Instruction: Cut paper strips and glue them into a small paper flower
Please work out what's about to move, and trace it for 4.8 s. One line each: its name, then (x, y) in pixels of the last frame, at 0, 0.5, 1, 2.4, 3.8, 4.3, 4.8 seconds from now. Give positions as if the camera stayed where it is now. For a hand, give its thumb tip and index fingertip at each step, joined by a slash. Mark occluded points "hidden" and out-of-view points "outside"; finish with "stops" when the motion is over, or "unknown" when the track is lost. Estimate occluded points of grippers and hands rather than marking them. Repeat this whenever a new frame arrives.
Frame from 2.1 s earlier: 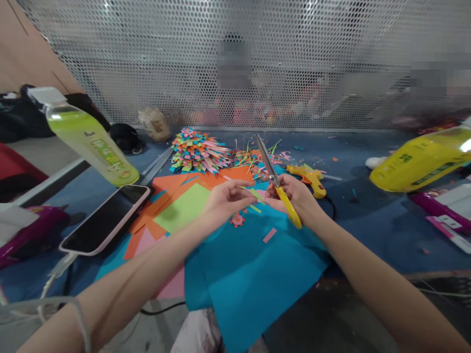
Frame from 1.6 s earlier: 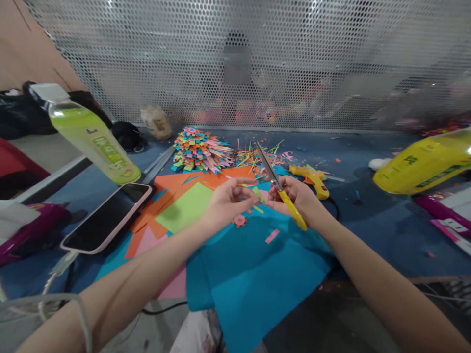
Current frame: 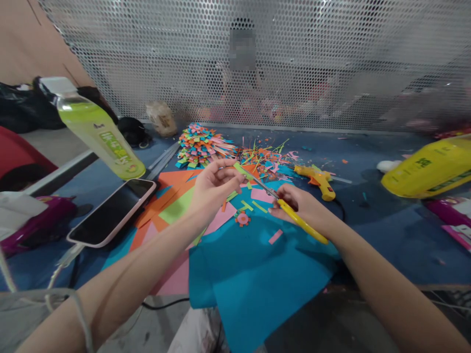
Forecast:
yellow-handled scissors: (278, 199) (278, 200) (279, 201) (277, 198) (282, 188) (287, 189) (284, 192)
small green paper strip: (241, 171) (242, 171) (243, 172) (251, 175) hidden hidden hidden
small green paper strip: hidden hidden hidden hidden (248, 191) (265, 192) (267, 192)
left hand: (245, 177)/(236, 165) (245, 177)/(236, 165) (246, 176)/(237, 167) (255, 179)/(245, 168) (243, 189)/(252, 172) (260, 193)/(258, 177) (267, 193)/(258, 178)
right hand: (270, 214)/(277, 204) (269, 213)/(279, 204) (268, 212)/(283, 206) (266, 206)/(282, 202) (277, 193)/(290, 186) (274, 197)/(284, 186) unknown

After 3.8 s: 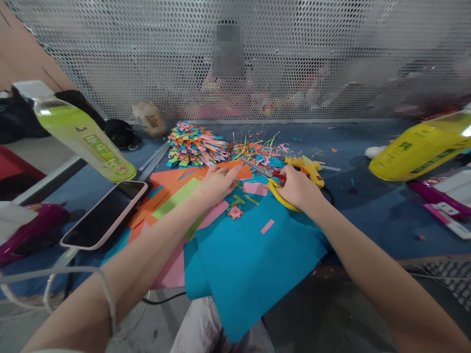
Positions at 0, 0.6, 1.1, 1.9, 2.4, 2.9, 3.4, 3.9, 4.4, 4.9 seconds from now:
yellow-handled scissors: (272, 179) (275, 180) (273, 183) (269, 188) stops
small green paper strip: (239, 185) (254, 184) (255, 184) (226, 162) stops
left hand: (234, 183)/(242, 166) (249, 185)/(247, 170) (254, 185)/(247, 171) (227, 169)/(219, 154) (228, 167)/(220, 156) (228, 166)/(219, 156) (228, 166)/(217, 156) (228, 166)/(218, 157) (228, 166)/(218, 159) (229, 166)/(221, 156)

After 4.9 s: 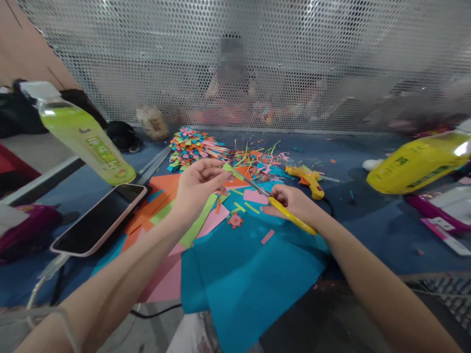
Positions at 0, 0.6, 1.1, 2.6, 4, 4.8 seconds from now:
yellow-handled scissors: (271, 198) (271, 199) (270, 200) (270, 200) (278, 188) (276, 188)
small green paper strip: (230, 170) (231, 171) (233, 173) (241, 179) (234, 192) hidden
left hand: (233, 175)/(225, 164) (238, 174)/(234, 181) (239, 177)/(235, 184) (242, 180)/(239, 189) (233, 189)/(230, 193) (245, 202)/(255, 190)
right hand: (262, 212)/(276, 203) (261, 213)/(276, 203) (263, 213)/(274, 203) (261, 212)/(275, 204) (270, 191)/(285, 187) (270, 192)/(280, 188)

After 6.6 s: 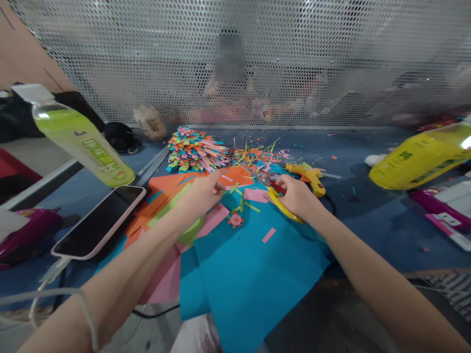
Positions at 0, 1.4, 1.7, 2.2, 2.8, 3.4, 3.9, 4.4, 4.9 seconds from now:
yellow-handled scissors: (272, 186) (272, 189) (274, 189) (276, 190) (270, 198) stops
small green paper strip: (231, 188) (251, 192) (252, 191) (240, 178) (231, 171) stops
left hand: (222, 193)/(228, 174) (252, 192)/(240, 172) (253, 196)/(245, 176) (243, 184)/(235, 170) (234, 176)/(222, 167) (234, 176)/(221, 168) (234, 177)/(223, 170) (234, 177)/(225, 172) (235, 178)/(226, 173)
right hand: (267, 196)/(276, 189) (255, 203)/(266, 191) (255, 202)/(268, 190) (263, 201)/(272, 190) (261, 211)/(270, 200) (261, 211)/(270, 200) (262, 212)/(272, 201) (262, 211)/(275, 202) (261, 211)/(276, 203)

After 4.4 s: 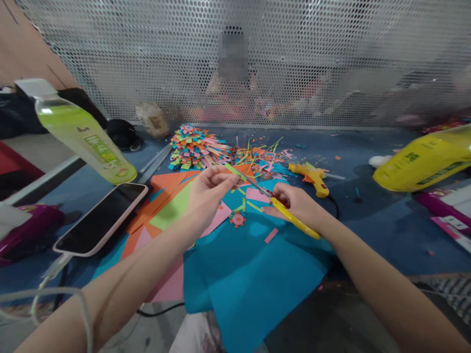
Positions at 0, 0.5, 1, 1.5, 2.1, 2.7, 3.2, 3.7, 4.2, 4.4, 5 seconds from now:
yellow-handled scissors: (272, 198) (272, 198) (273, 198) (272, 198) (272, 198) (272, 198) (271, 194) (278, 188) (279, 186) (279, 186) (288, 177)
small green paper strip: (235, 171) (235, 170) (235, 171) (237, 172) (239, 174) (246, 177) (250, 177) (235, 189) (243, 192) stops
left hand: (238, 176)/(229, 171) (238, 176)/(229, 172) (235, 171)/(231, 174) (237, 172)/(233, 176) (238, 174)/(235, 178) (243, 177)/(240, 181) (248, 176)/(244, 179) (226, 192)/(223, 194) (230, 195)/(246, 187) (232, 195)/(248, 188) (257, 182)/(264, 174)
right hand: (265, 211)/(278, 202) (264, 210)/(279, 203) (263, 210)/(281, 203) (264, 211)/(276, 203) (262, 212)/(276, 204) (263, 210)/(277, 203) (265, 201)/(282, 199) (272, 192)/(287, 188) (272, 191)/(286, 189) (272, 190)/(287, 188) (284, 181)/(295, 178)

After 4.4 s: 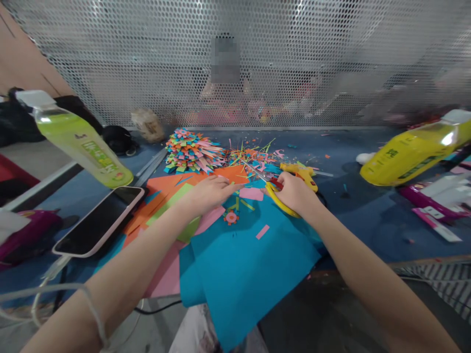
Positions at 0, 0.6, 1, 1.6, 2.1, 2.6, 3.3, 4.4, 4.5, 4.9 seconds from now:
yellow-handled scissors: (270, 184) (278, 176) (275, 179) (275, 180) (271, 187) (266, 192) (266, 194) (266, 196) stops
light green paper sheet: (179, 211) (179, 211) (179, 211) (179, 211) (179, 211) (178, 218) (176, 227) stops
left hand: (225, 194)/(240, 187) (250, 181)/(256, 173) (246, 179)/(252, 172) (245, 171)/(253, 164) (224, 196)/(229, 188) unknown
right hand: (264, 188)/(278, 186) (274, 179)/(285, 176) (271, 182)/(282, 179) (271, 183)/(282, 180) (265, 191)/(278, 188) (265, 197)/(277, 189) (272, 184)/(277, 186) (274, 186)/(277, 186) (274, 186)/(277, 188) (259, 195)/(250, 189)

